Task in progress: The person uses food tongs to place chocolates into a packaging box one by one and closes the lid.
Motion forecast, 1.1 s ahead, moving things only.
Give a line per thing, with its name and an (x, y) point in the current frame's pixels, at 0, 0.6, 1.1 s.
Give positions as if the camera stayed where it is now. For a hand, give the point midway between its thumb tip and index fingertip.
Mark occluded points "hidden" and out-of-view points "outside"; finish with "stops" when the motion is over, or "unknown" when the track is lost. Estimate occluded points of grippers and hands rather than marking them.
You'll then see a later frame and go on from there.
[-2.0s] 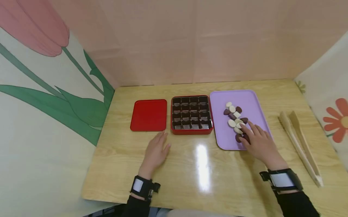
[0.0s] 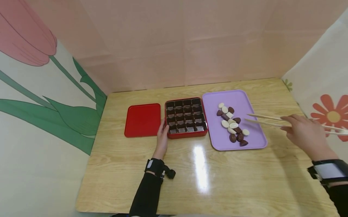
wooden food tongs: (296, 125) (282, 109) (280, 106)
right hand: (292, 124) (274, 114) (272, 111)

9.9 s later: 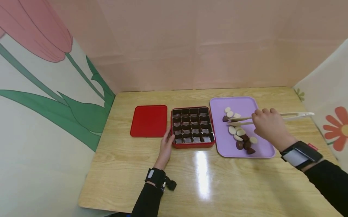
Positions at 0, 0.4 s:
right hand: (267, 125) (265, 118)

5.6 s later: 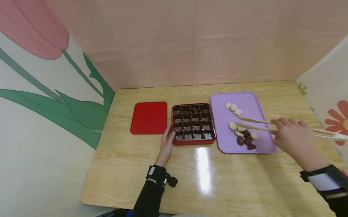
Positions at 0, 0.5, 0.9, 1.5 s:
wooden food tongs: (294, 130) (307, 141) (306, 138) (257, 112)
round white chocolate: (254, 136) (254, 136) (256, 134) (210, 114)
right hand: (282, 128) (304, 143) (302, 140) (250, 113)

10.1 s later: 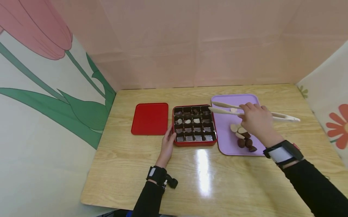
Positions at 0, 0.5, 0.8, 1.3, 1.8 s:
wooden food tongs: (254, 113) (273, 115) (270, 118) (269, 117) (265, 115)
oval white chocolate: (233, 110) (233, 110) (231, 110) (227, 109) (226, 109)
right hand: (249, 111) (268, 112) (265, 115) (265, 115) (261, 114)

